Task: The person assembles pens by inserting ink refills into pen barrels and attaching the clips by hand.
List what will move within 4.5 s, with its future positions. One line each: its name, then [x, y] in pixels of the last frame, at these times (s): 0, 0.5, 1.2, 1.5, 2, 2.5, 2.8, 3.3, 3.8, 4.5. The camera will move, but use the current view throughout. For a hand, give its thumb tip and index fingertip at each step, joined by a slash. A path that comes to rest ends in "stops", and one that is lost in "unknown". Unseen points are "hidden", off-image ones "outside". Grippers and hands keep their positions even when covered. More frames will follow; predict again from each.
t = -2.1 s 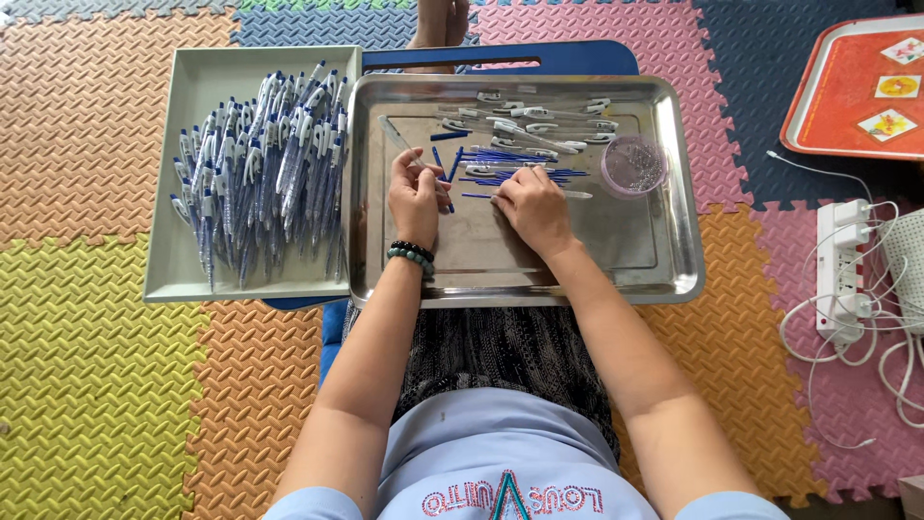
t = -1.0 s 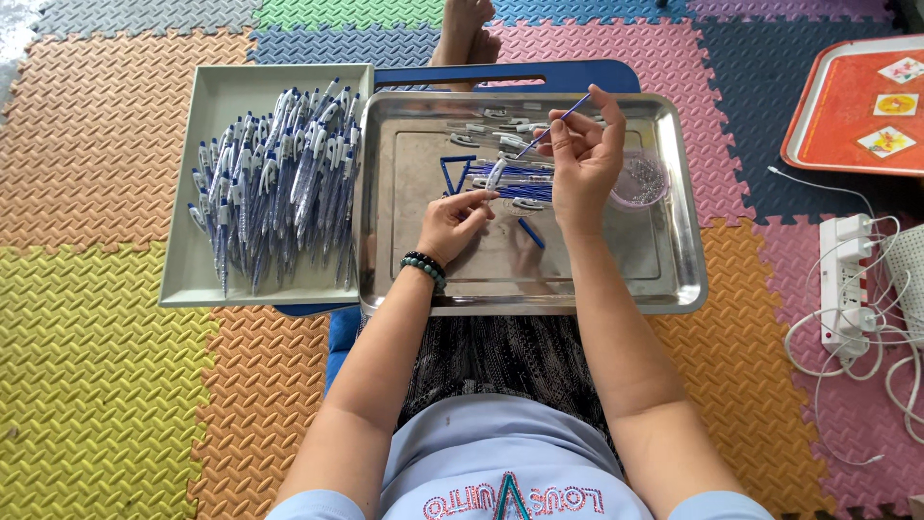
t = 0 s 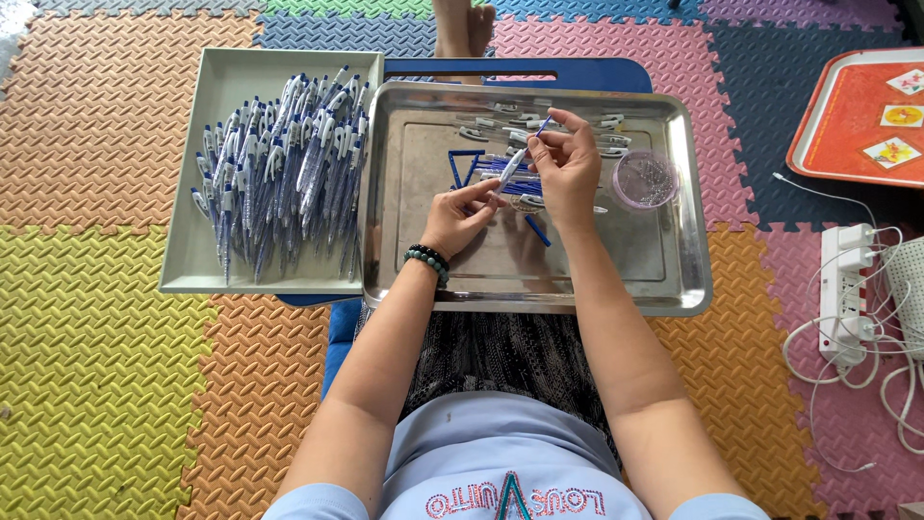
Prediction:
short blue pen plunger: [537, 230] [537, 230] [537, 230] [537, 230] [536, 222] [565, 151] [552, 150] [548, 151] [543, 153] [538, 156]
right hand: [532, 138]/[553, 111] [527, 141]/[520, 138] [525, 140]/[521, 140] [525, 143]/[517, 141] [532, 231]/[533, 216] [558, 151]/[573, 134] [555, 142]/[568, 130] [542, 144]/[558, 136] [537, 148]/[553, 140] [548, 145]/[543, 149]

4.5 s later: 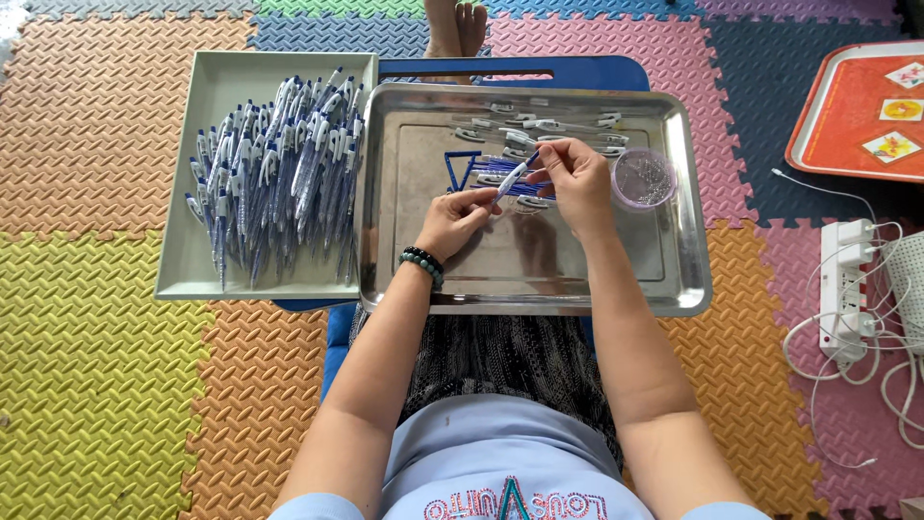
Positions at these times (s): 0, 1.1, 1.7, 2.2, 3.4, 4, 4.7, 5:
clear pen barrel with white clip: [504, 188] [501, 187] [360, 121] [289, 132] hidden hidden hidden hidden
clear pen barrel with white clip: [549, 204] [549, 204] [549, 204] [549, 204] [549, 204] [490, 191] [483, 187] [505, 210]
left hand: [492, 212]/[502, 190] [488, 208]/[499, 188] [380, 135]/[378, 115] [313, 143]/[298, 124] [502, 205]/[513, 193] [510, 201]/[504, 186] [482, 191]/[490, 178] [501, 214]/[509, 202]
right hand: [542, 145]/[538, 148] [530, 153]/[528, 160] [553, 171]/[549, 167] [565, 173]/[565, 170] [623, 179]/[628, 169] [629, 176]/[633, 173] [611, 157]/[606, 145] [525, 187]/[524, 179]

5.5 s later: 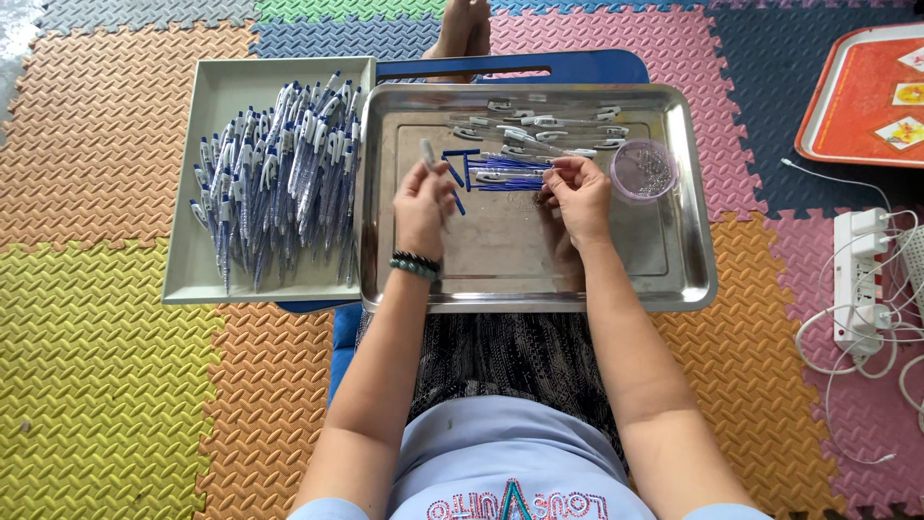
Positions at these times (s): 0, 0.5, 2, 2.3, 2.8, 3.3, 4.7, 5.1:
clear pen barrel with white clip: [433, 170] [489, 177] [511, 203] [514, 203] [519, 200] [507, 151] [501, 194] [505, 192]
left hand: [434, 177]/[434, 161] [490, 186]/[488, 167] [513, 216]/[518, 197] [516, 216]/[520, 197] [515, 211]/[519, 196] [509, 203]/[512, 192] [504, 206]/[513, 189] [505, 209]/[514, 191]
right hand: [544, 169]/[553, 161] [534, 170]/[541, 162] [524, 162]/[532, 156] [526, 166]/[532, 161] [523, 160]/[527, 158] [525, 147]/[524, 144] [564, 114]/[576, 92] [550, 114]/[561, 97]

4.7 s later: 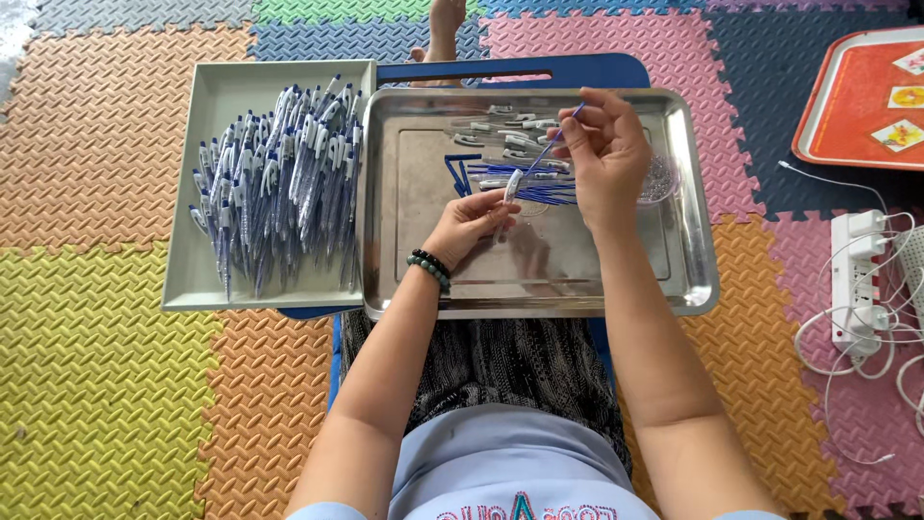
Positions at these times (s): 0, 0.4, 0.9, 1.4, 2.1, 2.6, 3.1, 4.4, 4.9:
clear pen barrel with white clip: [507, 202] [508, 203] [505, 204] [482, 196] [430, 179] [478, 192] [486, 197] [503, 210] [503, 208]
thin blue ink refill: [553, 139] [544, 141] [518, 173] hidden hidden hidden hidden hidden hidden
short blue pen plunger: hidden hidden hidden hidden [459, 193] [504, 198] [533, 186] [547, 166] [539, 164]
left hand: [505, 211]/[513, 193] [506, 214]/[515, 196] [510, 213]/[512, 191] [481, 189]/[487, 174] [422, 173]/[426, 154] [480, 197]/[483, 181] [489, 201]/[493, 185] [503, 216]/[510, 199] [502, 215]/[508, 197]
right hand: [566, 122]/[578, 100] [553, 122]/[563, 104] [520, 154]/[526, 143] [552, 152]/[551, 146] [460, 202]/[469, 195] [511, 214]/[506, 194] [529, 189]/[529, 166] [545, 156]/[559, 146] [542, 159]/[552, 147]

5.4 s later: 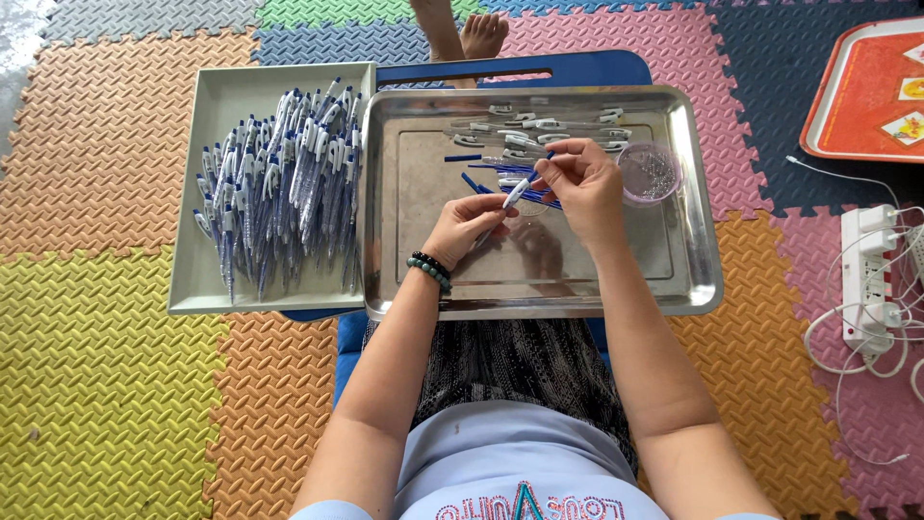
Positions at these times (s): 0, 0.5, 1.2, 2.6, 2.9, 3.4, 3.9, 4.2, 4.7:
right hand: [539, 160]/[550, 150] [535, 161]/[546, 151] [532, 155]/[541, 146] [529, 166]/[532, 169] [530, 166]/[534, 170] [529, 167]/[535, 171] [528, 166]/[537, 172] [529, 166]/[539, 175] [529, 166]/[531, 168]

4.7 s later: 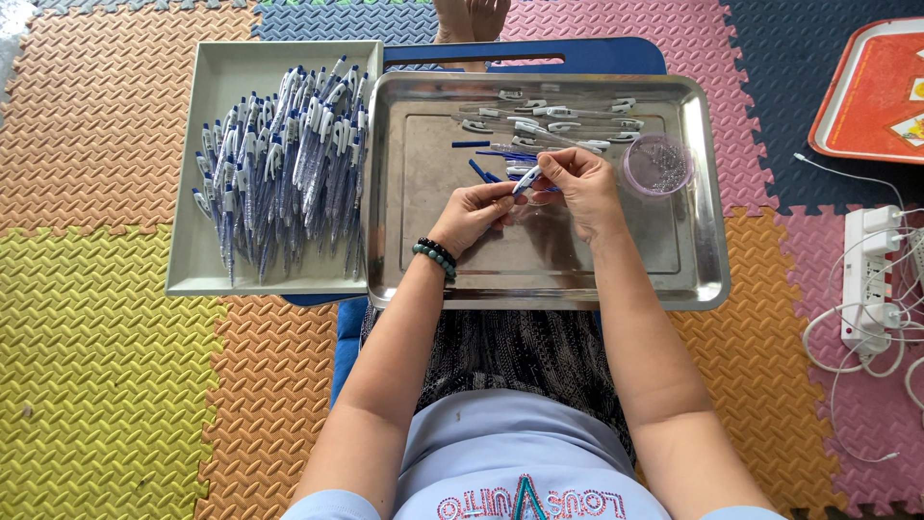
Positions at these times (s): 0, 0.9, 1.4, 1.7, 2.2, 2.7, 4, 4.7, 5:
clear pen barrel with white clip: [514, 192] [518, 195] [509, 182] [358, 136] [327, 138] hidden hidden hidden hidden
clear pen barrel with white clip: hidden hidden hidden [538, 169] [538, 169] [538, 169] [471, 165] [501, 178] [505, 185]
left hand: [517, 201]/[520, 184] [518, 205]/[523, 188] [506, 194]/[509, 177] [376, 145]/[380, 130] [350, 153]/[340, 133] [492, 179]/[492, 173] [461, 148]/[468, 139] [505, 179]/[505, 158] [507, 181]/[513, 167]
right hand: [539, 154]/[541, 157] [541, 155]/[553, 173] [550, 149]/[550, 151] [569, 157]/[569, 156] [567, 181]/[569, 176] [606, 171]/[608, 167] [653, 163]/[659, 157] [652, 147]/[655, 131] [561, 150]/[572, 143]

